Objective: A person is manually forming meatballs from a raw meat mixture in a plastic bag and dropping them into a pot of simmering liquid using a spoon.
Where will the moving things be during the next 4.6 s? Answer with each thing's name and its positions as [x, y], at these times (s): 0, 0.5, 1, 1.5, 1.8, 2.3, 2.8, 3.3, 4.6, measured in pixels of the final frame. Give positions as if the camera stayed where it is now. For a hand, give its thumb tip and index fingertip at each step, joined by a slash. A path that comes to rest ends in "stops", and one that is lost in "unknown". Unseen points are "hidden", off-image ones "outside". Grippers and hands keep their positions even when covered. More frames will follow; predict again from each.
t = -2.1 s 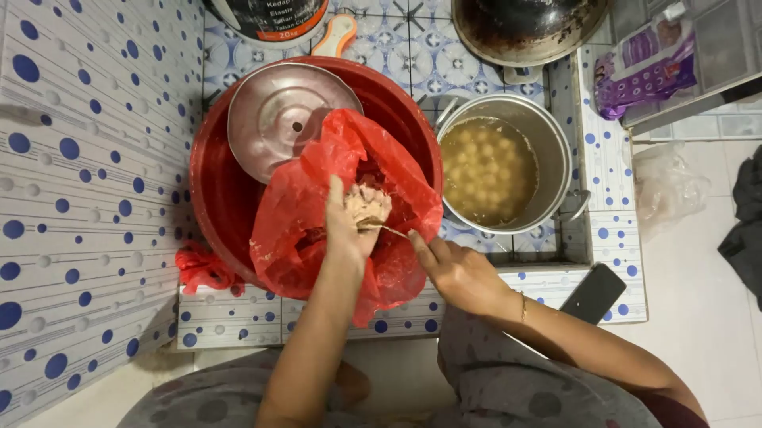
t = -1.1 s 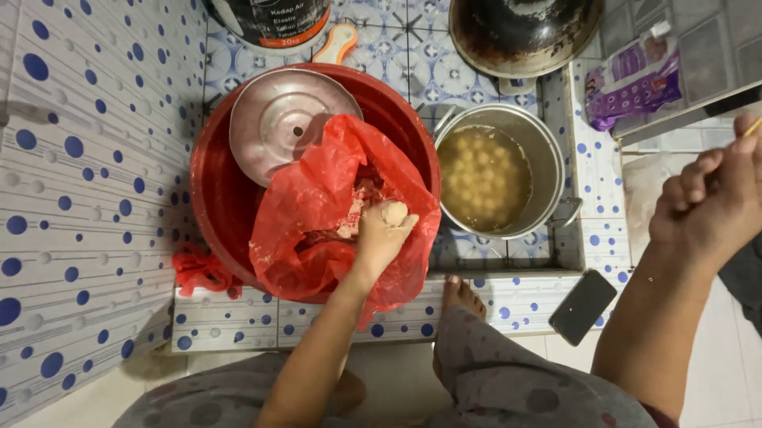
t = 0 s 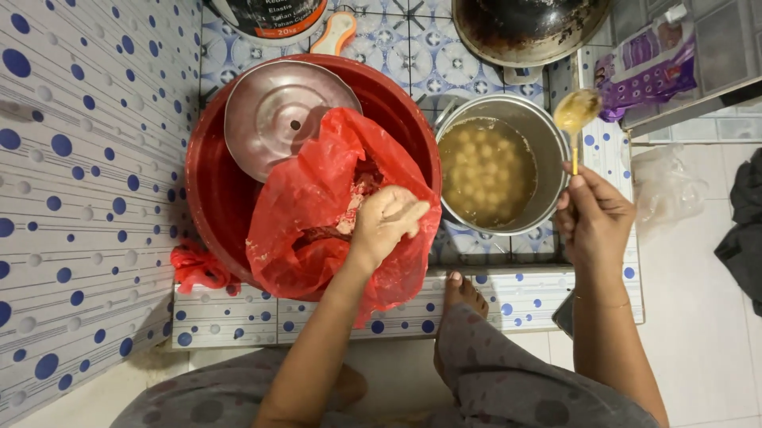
gold metal spoon: [575, 133] [550, 140] [478, 176] [419, 209] [426, 232] [528, 180] [520, 169] [401, 250] [435, 229]
raw meat mixture: [355, 207] [355, 207] [355, 207] [355, 207] [355, 207] [365, 190] [349, 211] [362, 209] [355, 212]
pale round meatball: [391, 204] [394, 202] [398, 207] [392, 208] [403, 218] [515, 173] hidden hidden hidden
left hand: [425, 207]/[416, 212] [425, 206]/[409, 210] [430, 217]/[415, 208] [414, 213]/[406, 219] [394, 224]/[393, 224] [370, 218]/[363, 207] [306, 188]/[295, 181] [356, 204]/[358, 201] [348, 212]/[359, 196]
right hand: [573, 177]/[567, 162] [555, 183]/[549, 168] [501, 211]/[497, 197] [455, 249]/[442, 229] [453, 249]/[442, 246] [539, 198]/[538, 202] [533, 189]/[528, 181] [437, 266]/[421, 261] [465, 248]/[454, 239]

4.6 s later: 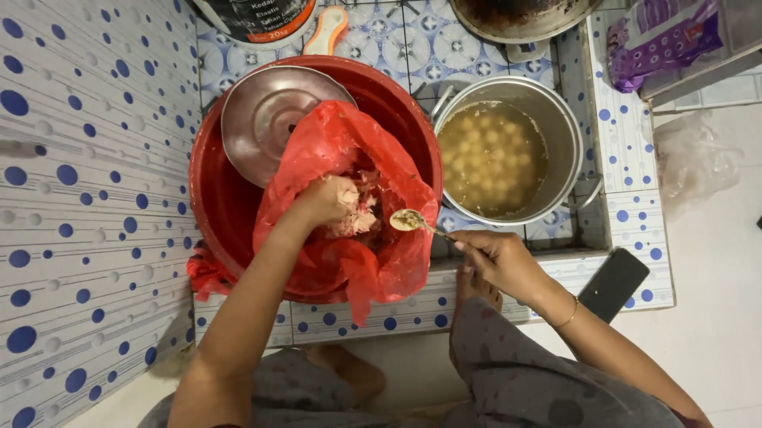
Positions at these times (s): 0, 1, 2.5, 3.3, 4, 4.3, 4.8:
gold metal spoon: [426, 227] [400, 260] [384, 214] [366, 224] [555, 76] [388, 234] [452, 134]
large red plastic bag: [348, 208] [348, 217] [327, 258] [335, 230] stops
raw meat mixture: [355, 212] [362, 207] [342, 235] [324, 213] stops
left hand: [347, 213]/[358, 195] [377, 217]/[363, 207] [300, 192]/[322, 229] [341, 186]/[366, 209] [350, 192]/[352, 198] [372, 202]/[361, 201] [365, 196]/[362, 202]
right hand: [459, 245]/[447, 236] [434, 278]/[419, 271] [414, 221]/[412, 225] [444, 239]/[393, 226] [542, 115]/[535, 126] [423, 248]/[415, 248] [480, 172]/[469, 158]

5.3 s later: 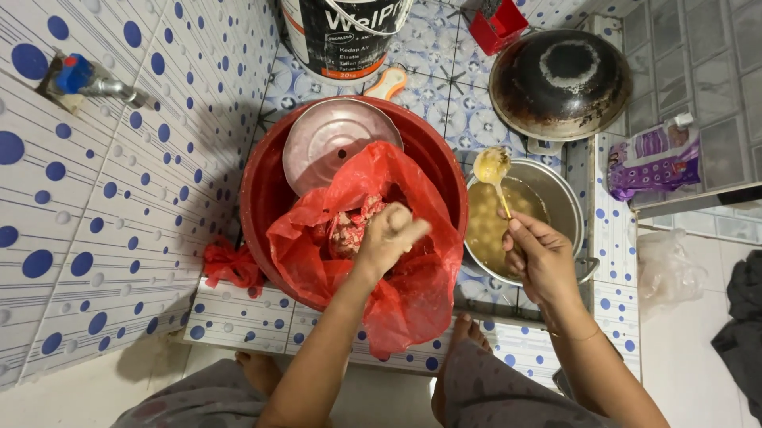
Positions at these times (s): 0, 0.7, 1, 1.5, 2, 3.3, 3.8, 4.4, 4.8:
gold metal spoon: [498, 185] [497, 188] [473, 205] [434, 221] [431, 250] [440, 264] [433, 256] [437, 254] [404, 270]
pale round meatball: [399, 219] [398, 221] [399, 221] [402, 228] [411, 239] hidden hidden hidden hidden
left hand: [425, 221]/[407, 234] [426, 227]/[406, 235] [429, 225]/[419, 218] [435, 239]/[423, 239] [403, 246]/[401, 246] [423, 235]/[417, 229] [416, 224]/[420, 231] [380, 214]/[395, 229] [423, 231]/[415, 238]
right hand: [515, 222]/[506, 210] [514, 225]/[505, 212] [497, 243]/[490, 230] [487, 263]/[465, 240] [450, 271]/[441, 263] [470, 279]/[455, 276] [459, 270]/[449, 268] [466, 274]/[450, 257] [510, 270]/[494, 245]

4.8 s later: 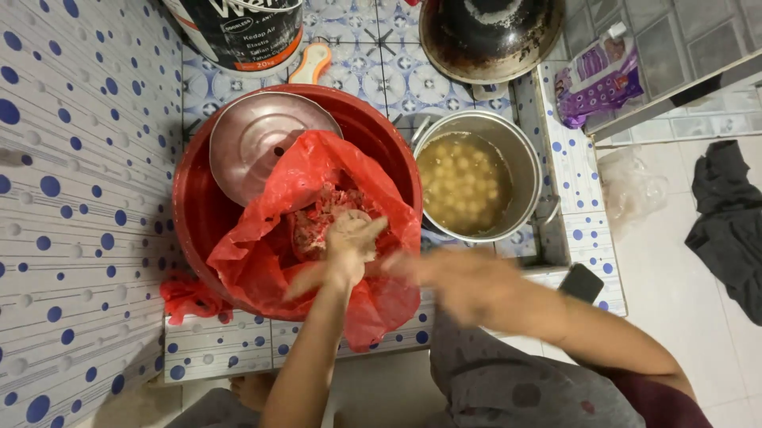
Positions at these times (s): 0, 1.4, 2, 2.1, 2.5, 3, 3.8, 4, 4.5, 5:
gold metal spoon: [333, 273] [448, 150] [466, 138] [487, 118] [507, 101] [581, 101] [670, 100] [688, 100] [387, 209] [387, 236]
left hand: [372, 213]/[365, 223] [389, 221]/[377, 212] [390, 215]/[382, 208] [394, 222]/[382, 209] [391, 219]/[371, 228] [383, 222]/[362, 232] [394, 224]/[376, 229] [390, 216]/[381, 224] [396, 235]/[387, 225] [368, 234]/[365, 236]
right hand: [446, 243]/[421, 223] [474, 179]/[466, 169] [491, 172]/[483, 161] [505, 161]/[496, 149] [512, 152]/[507, 148] [623, 139]/[631, 117] [695, 119]/[680, 124] [691, 130]/[678, 136] [438, 242]/[422, 233] [414, 254]/[401, 249]

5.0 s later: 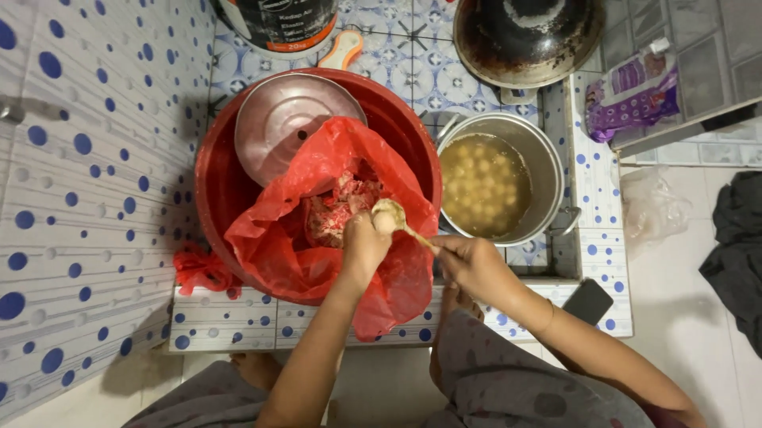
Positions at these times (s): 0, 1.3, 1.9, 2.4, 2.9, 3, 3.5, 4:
gold metal spoon: [407, 229] [503, 183] [494, 182] [344, 299] [408, 274] [408, 283] [399, 289] [362, 320]
large red plastic bag: [335, 226] [344, 223] [351, 217] [350, 218] [342, 223] [343, 224] [343, 227] [351, 211]
raw meat mixture: [333, 212] [333, 212] [360, 204] [376, 201] [357, 209] [359, 206] [363, 201] [358, 197]
left hand: [385, 227]/[381, 228] [321, 211]/[316, 208] [328, 215]/[317, 215] [328, 197]/[332, 190] [290, 223]/[289, 210] [294, 226]/[294, 209] [309, 228]/[302, 193] [313, 216]/[307, 211]
right hand: [433, 251]/[419, 245] [521, 201]/[515, 195] [510, 200]/[505, 196] [405, 286]/[389, 294] [441, 283]/[427, 292] [442, 288]/[431, 297] [460, 289]/[442, 290] [427, 308]/[392, 318]

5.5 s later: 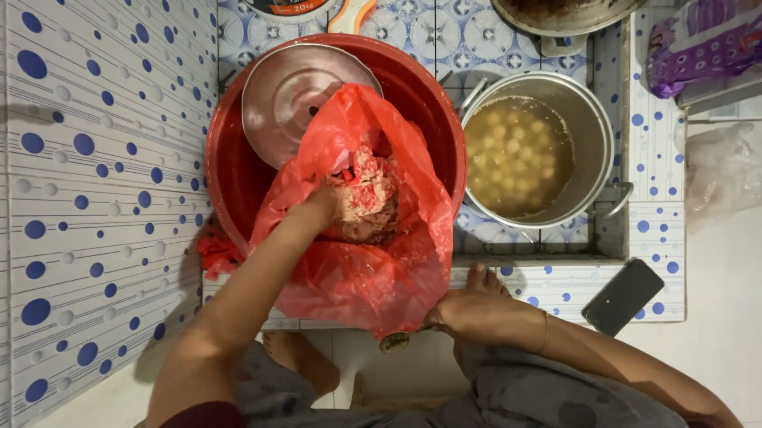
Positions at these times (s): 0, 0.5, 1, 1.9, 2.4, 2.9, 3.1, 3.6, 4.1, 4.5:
gold metal spoon: [408, 335] [411, 333] [411, 337] [405, 345] [409, 344] [408, 340] [407, 339] [426, 224] [447, 220] [461, 217]
raw meat mixture: [364, 196] [366, 196] [361, 201] [368, 207] [369, 203] [373, 201] [375, 202] [364, 203] [354, 201] [362, 214]
left hand: [328, 209]/[325, 200] [341, 208]/[340, 186] [340, 209]/[336, 194] [355, 218]/[360, 205] [356, 238]/[367, 217] [378, 221]/[378, 210] [395, 214]/[374, 203] [390, 184]/[383, 167] [367, 181]/[366, 171] [359, 205]/[354, 216]
right hand: [424, 323]/[482, 269] [421, 325]/[481, 267] [435, 330]/[448, 298] [436, 328]/[479, 271] [428, 334]/[463, 272] [431, 339]/[448, 287] [431, 342]/[442, 296] [463, 269]/[451, 262] [501, 311]/[483, 318] [486, 249]/[483, 258]

